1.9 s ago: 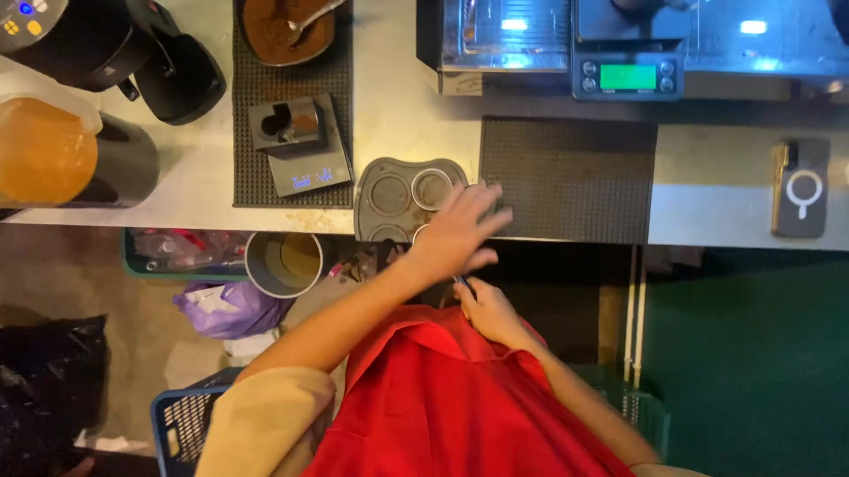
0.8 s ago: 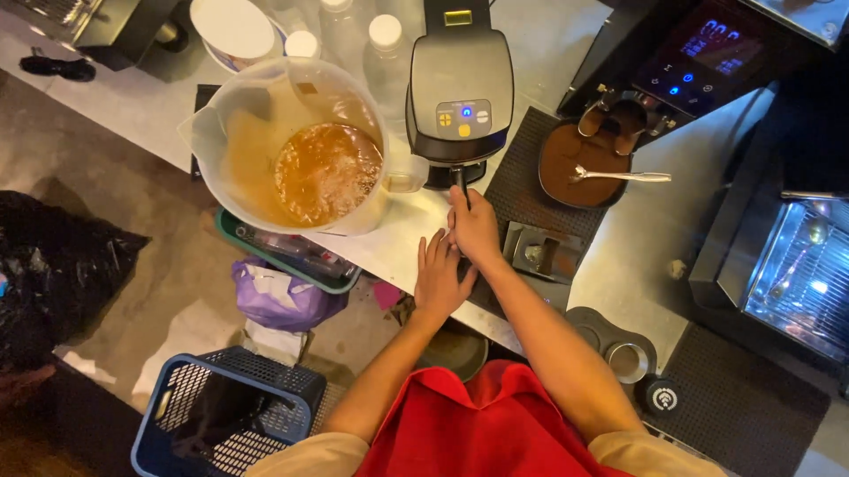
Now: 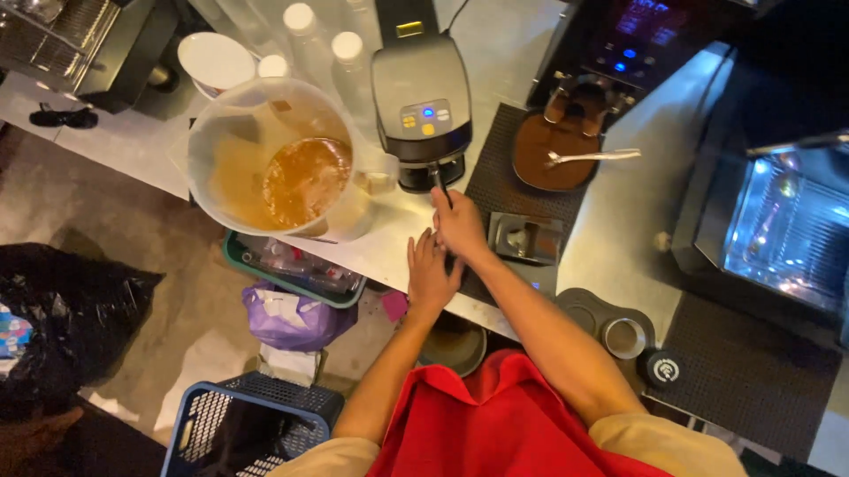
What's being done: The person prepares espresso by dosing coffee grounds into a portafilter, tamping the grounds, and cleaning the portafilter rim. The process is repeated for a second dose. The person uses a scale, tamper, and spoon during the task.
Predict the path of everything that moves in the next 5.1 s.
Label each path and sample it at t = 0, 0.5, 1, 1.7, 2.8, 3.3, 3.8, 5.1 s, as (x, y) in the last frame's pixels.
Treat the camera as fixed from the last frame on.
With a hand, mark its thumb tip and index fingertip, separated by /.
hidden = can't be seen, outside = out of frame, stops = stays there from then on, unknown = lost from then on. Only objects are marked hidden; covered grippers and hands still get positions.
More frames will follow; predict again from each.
black-handled portafilter with fresh grounds: (438, 180) (658, 380) outside outside (789, 373) (760, 361) (762, 360) (785, 366)
left hand: (463, 257)/(446, 242) (689, 406)/(683, 377) outside (842, 411)/outside (715, 424)/(720, 393) (730, 426)/(732, 399) (731, 426)/(737, 402) (722, 421)/(730, 401)
right hand: (436, 190)/(430, 209) (661, 389)/(652, 396) outside outside (801, 384)/(792, 375) (765, 375)/(766, 359) (769, 378)/(769, 359) (794, 381)/(787, 371)

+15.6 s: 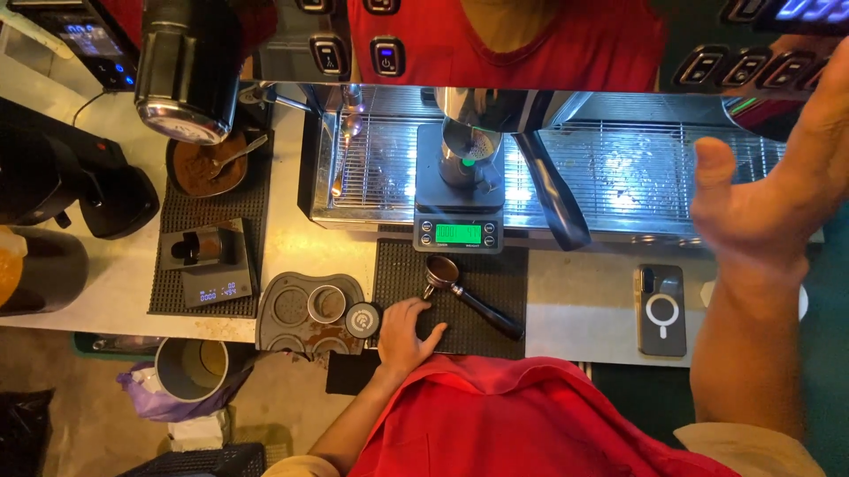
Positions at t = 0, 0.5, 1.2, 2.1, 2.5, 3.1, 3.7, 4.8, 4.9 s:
black-handled portafilter with fresh grounds: (464, 294) (464, 294) (460, 290) (652, 171) (737, 180) (786, 182) (793, 185) stops
black scale with green display: (459, 199) (459, 199) (459, 199) (459, 199) (459, 199) (459, 199) (460, 198) (635, 207) (628, 204)
small steel pitcher: (467, 154) (467, 154) (467, 154) (467, 154) (467, 154) (467, 154) (467, 154) (673, 157) (667, 155)
left hand: (444, 324)/(428, 306) (443, 323)/(427, 307) (434, 319)/(424, 314) (558, 309)/(558, 307) (567, 300)/(565, 299) (546, 289)/(548, 283) (403, 211)/(384, 164) (621, 230)/(578, 177) (621, 250)/(578, 198)

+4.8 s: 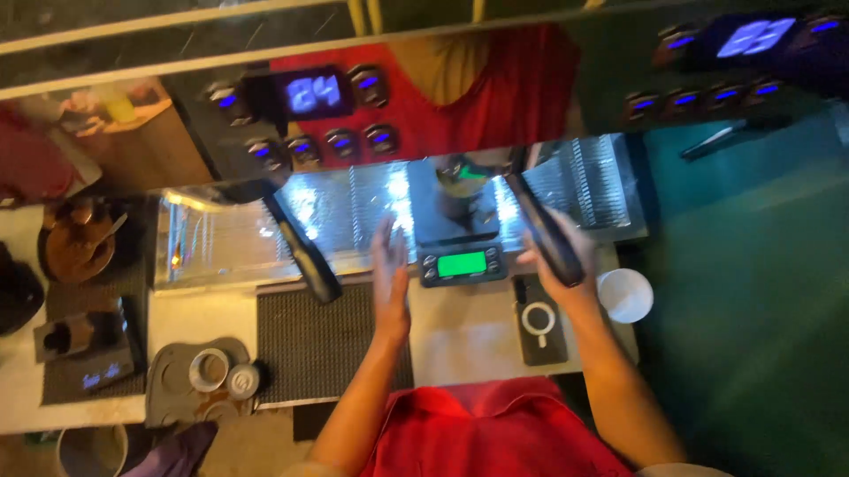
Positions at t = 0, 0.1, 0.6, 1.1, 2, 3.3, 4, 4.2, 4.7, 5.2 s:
black-handled portafilter with spouts: (289, 232) (289, 232) (289, 232) (276, 236) (174, 219) (69, 468) (78, 465) (78, 462) (78, 473) outside
left hand: (399, 269)/(380, 218) (401, 287)/(378, 239) (382, 323)/(388, 321) (325, 348)/(323, 337) (243, 399)/(251, 386) outside outside outside outside outside
right hand: (532, 234)/(531, 209) (608, 217)/(615, 201) (591, 350)/(583, 345) (299, 234)/(275, 253) (172, 216)/(192, 199) (95, 471)/(90, 476) (99, 461)/(89, 473) (99, 462)/(91, 472) (104, 471)/outside outside

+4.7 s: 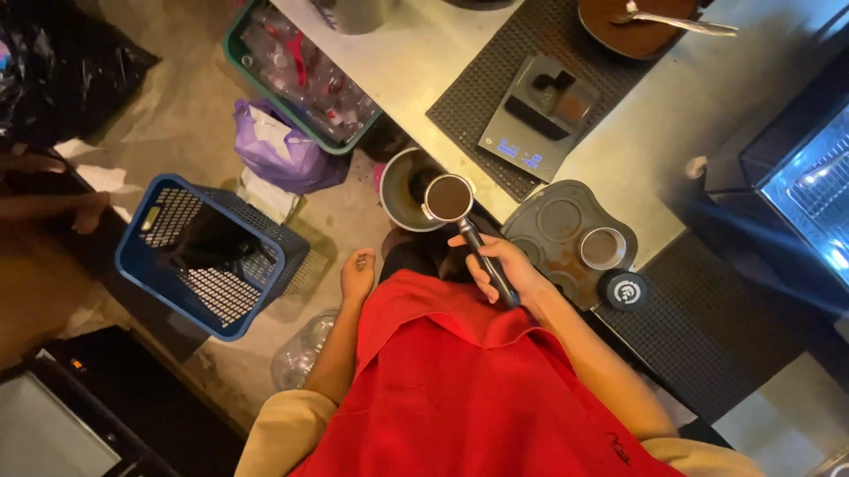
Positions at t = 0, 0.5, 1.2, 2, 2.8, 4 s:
black-handled portafilter with spouts: (467, 232) (479, 244) (464, 219) (442, 224) (452, 218) (460, 215)
yellow and grey cloth: hidden hidden (256, 269) (372, 199) (392, 187) (406, 203)
left hand: (370, 252)/(372, 251) (335, 333)/(335, 331) (252, 266)/(262, 288) (363, 180)/(374, 185) (432, 191)/(438, 184) (414, 207)/(403, 184)
right hand: (482, 250)/(453, 240) (490, 264)/(462, 259) (480, 255)/(466, 227) (449, 251)/(450, 219) (449, 255)/(448, 242) (468, 254)/(468, 226)

